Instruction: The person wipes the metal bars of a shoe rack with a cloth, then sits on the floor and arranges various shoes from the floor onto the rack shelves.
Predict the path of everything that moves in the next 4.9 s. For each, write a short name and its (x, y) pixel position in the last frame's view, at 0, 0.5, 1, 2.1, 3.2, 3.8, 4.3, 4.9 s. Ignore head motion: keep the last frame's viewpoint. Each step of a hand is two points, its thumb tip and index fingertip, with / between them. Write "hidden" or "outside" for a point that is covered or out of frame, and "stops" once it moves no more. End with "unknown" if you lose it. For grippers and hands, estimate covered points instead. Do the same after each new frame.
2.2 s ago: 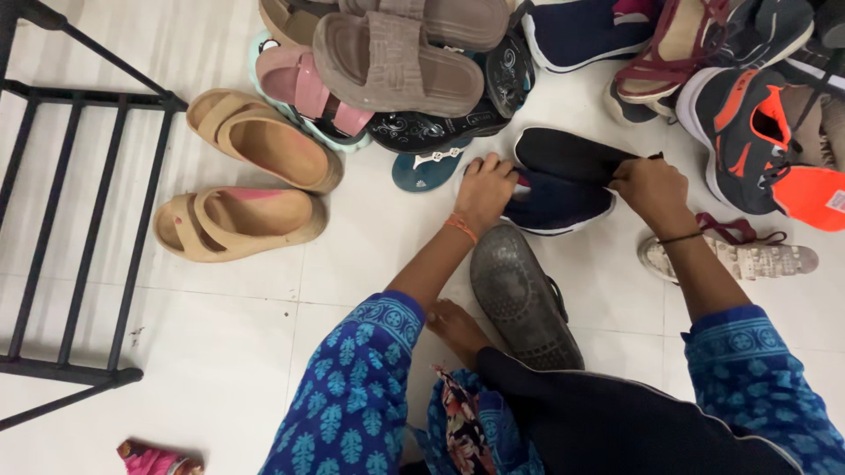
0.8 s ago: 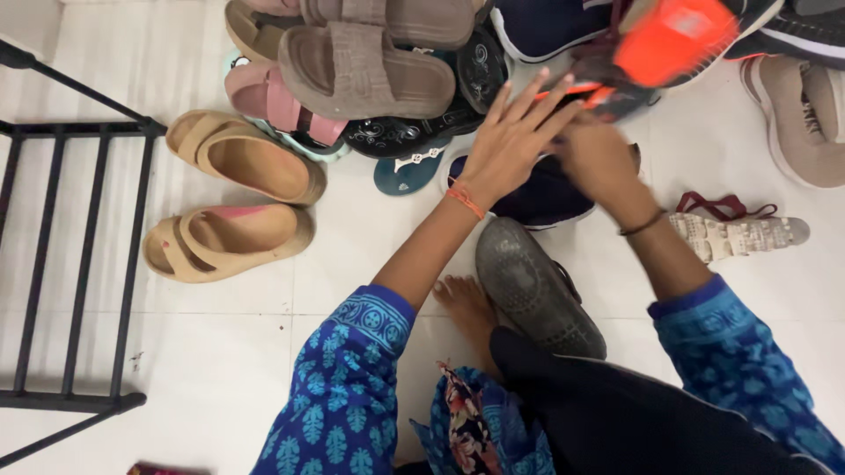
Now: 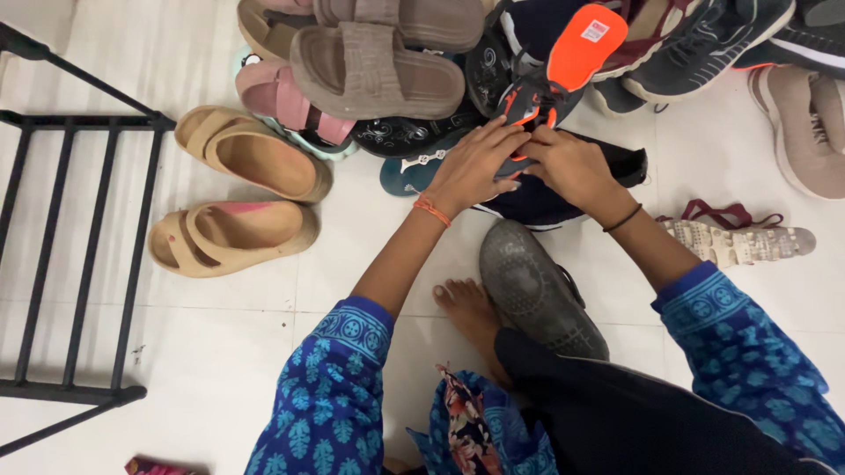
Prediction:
grey and orange sneaker: (541, 103) (606, 115) (621, 150) (568, 128) hidden hidden hidden hidden
brown slide sandal: (378, 74) (378, 74) (378, 74) (312, 137) (78, 372) (20, 434) outside outside
brown slide sandal: (403, 18) (403, 18) (403, 18) (375, 83) (94, 293) (35, 359) (10, 365) (10, 365)
tan two-strap slide: (234, 236) (234, 236) (234, 236) (234, 236) (234, 236) (234, 236) (233, 272) (235, 258)
tan two-strap slide: (253, 153) (253, 153) (253, 153) (253, 153) (253, 153) (253, 153) (253, 153) (220, 200)
left hand: (514, 189)/(527, 131) (466, 158)/(469, 112) (404, 172)/(397, 140) (352, 102)/(289, 74) (147, 321)/(92, 336) (28, 393)/outside (199, 260)/(190, 254) (230, 225)/(202, 215)
right hand: (531, 174)/(519, 152) (582, 133)/(591, 105) (517, 141)/(527, 115) (371, 65)/(371, 65) (86, 267)/(107, 273) (21, 343)/(34, 351) (169, 213)/(164, 205) (218, 161)/(209, 153)

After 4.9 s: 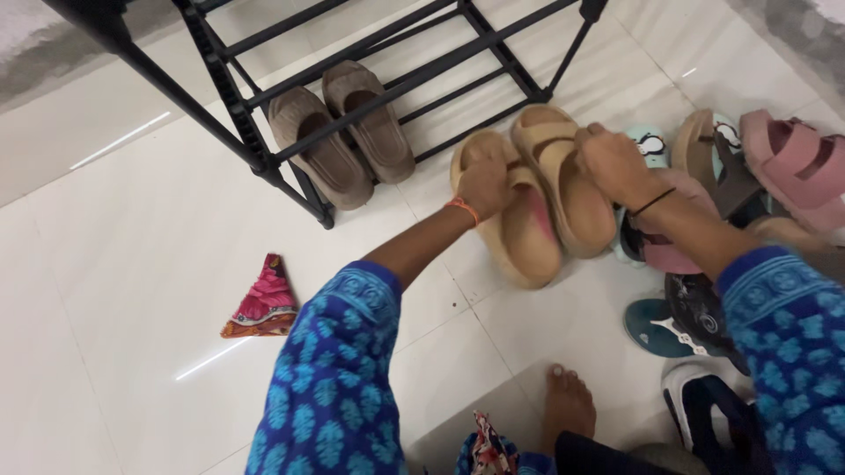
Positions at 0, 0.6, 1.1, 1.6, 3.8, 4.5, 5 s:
tan two-strap slide: (508, 211) (426, 98) (453, 106) stops
tan two-strap slide: (565, 178) (467, 61) (488, 66) stops
pink buckle sandal: (673, 218) (673, 218) (673, 218) (687, 219) (255, 86) stops
pink buckle sandal: (796, 165) (796, 165) (796, 165) (783, 163) (325, 29) stops
left hand: (517, 184)/(512, 159) (427, 91)/(417, 68) (537, 150)/(545, 135) (622, 231)/(618, 197) (479, 68)/(478, 59) (605, 179)/(609, 163) (625, 183)/(635, 166)
right hand: (583, 152)/(586, 142) (477, 72)/(472, 58) (629, 102)/(624, 102) (812, 179)/(817, 178) (506, 67)/(505, 63) (736, 210)/(732, 204) (705, 205)/(712, 200)

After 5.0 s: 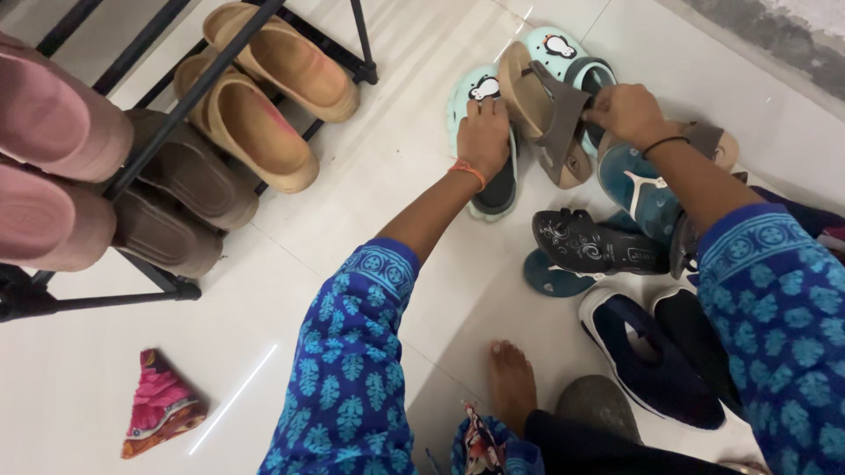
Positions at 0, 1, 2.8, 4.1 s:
beige thong sandal: (544, 113) (515, 141) (127, 60) (127, 60)
beige thong sandal: (702, 145) (668, 144) hidden (218, 25)
teal flip-flop: (640, 187) (640, 187) (640, 187) (611, 190)
left hand: (499, 131)/(500, 109) (518, 136)/(510, 129) (225, 45)/(220, 18) (425, 140)/(424, 117)
right hand: (592, 117)/(599, 108) (711, 141)/(689, 119) (399, 19)/(415, 24) (596, 167)/(610, 161)

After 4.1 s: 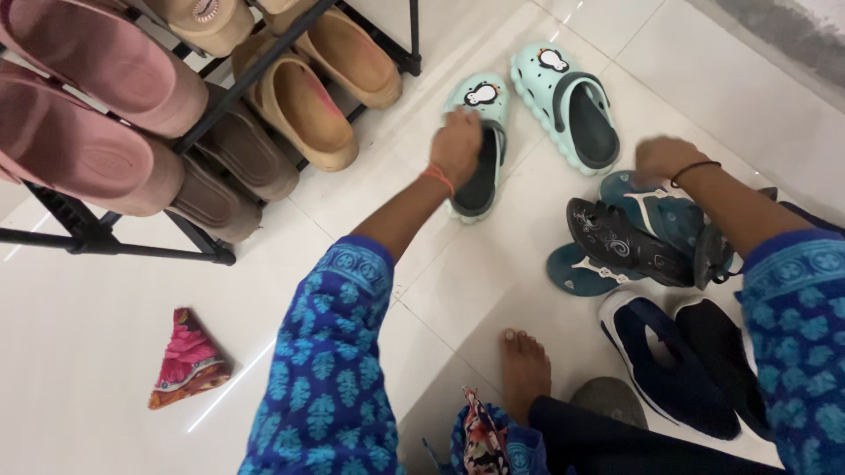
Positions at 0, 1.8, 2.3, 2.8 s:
black patterned sandal: (627, 244) hidden hidden outside
teal flip-flop: (654, 208) hidden outside hidden

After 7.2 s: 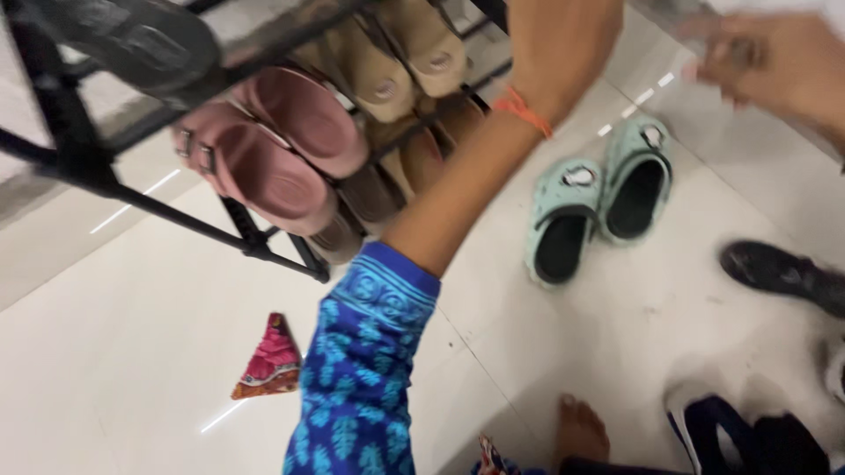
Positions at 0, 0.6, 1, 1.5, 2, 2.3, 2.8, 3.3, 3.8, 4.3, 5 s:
black patterned sandal: (132, 37) (132, 37) (132, 37) (132, 37) (201, 62) (194, 52) (166, 41) outside outside stops
black patterned sandal: (782, 273) (782, 265) (699, 250) outside outside outside outside outside stops
mint penguin clog: (562, 222) (562, 222) (562, 222) (562, 222) (562, 222) (562, 222) (562, 222) (562, 222) (562, 222) (562, 222) (532, 219)
mint penguin clog: (635, 181) (635, 181) (635, 181) (635, 181) (635, 181) (635, 181) (635, 181) (635, 181) (635, 181) (635, 181) (603, 169)
left hand: (596, 6)/(592, 2) (592, 198)/(583, 162) (598, 182)/(585, 138) outside (127, 2)/outside outside/(108, 4) outside outside outside (541, 139)/(534, 111) (520, 199)/(524, 195)
right hand: (686, 79)/(697, 59) (746, 284)/(755, 273) (692, 222)/(691, 230) outside outside outside outside outside outside (555, 131)/(561, 118) (580, 172)/(586, 178)

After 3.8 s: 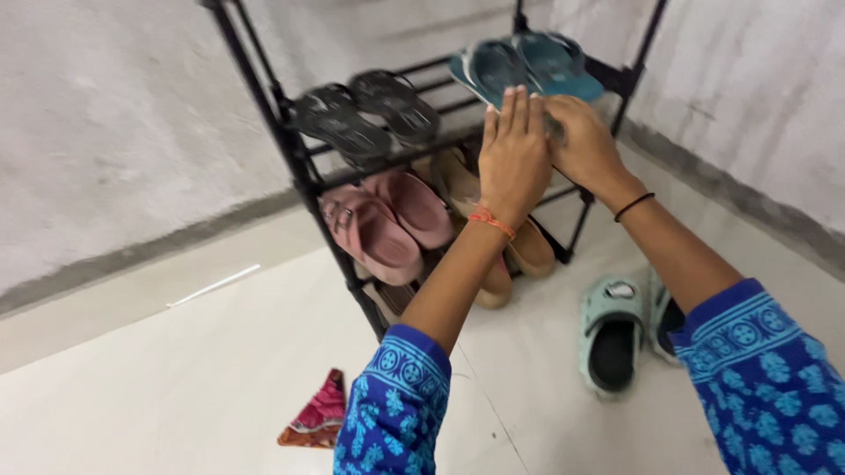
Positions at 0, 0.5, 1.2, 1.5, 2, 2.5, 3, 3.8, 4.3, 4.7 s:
mint penguin clog: (611, 334) (611, 334) (596, 347) (604, 332) (520, 90) outside outside outside outside outside
mint penguin clog: (665, 317) (665, 317) (663, 317) (672, 299) outside outside outside outside outside outside
left hand: (543, 138)/(532, 97) (616, 279)/(610, 255) (584, 326)/(587, 324) (584, 297)/(586, 293) outside outside outside outside outside outside
right hand: (542, 134)/(535, 102) (629, 275)/(633, 265) (643, 315)/(648, 321) (672, 308)/(674, 304) (646, 15)/(690, 5) outside outside outside outside outside

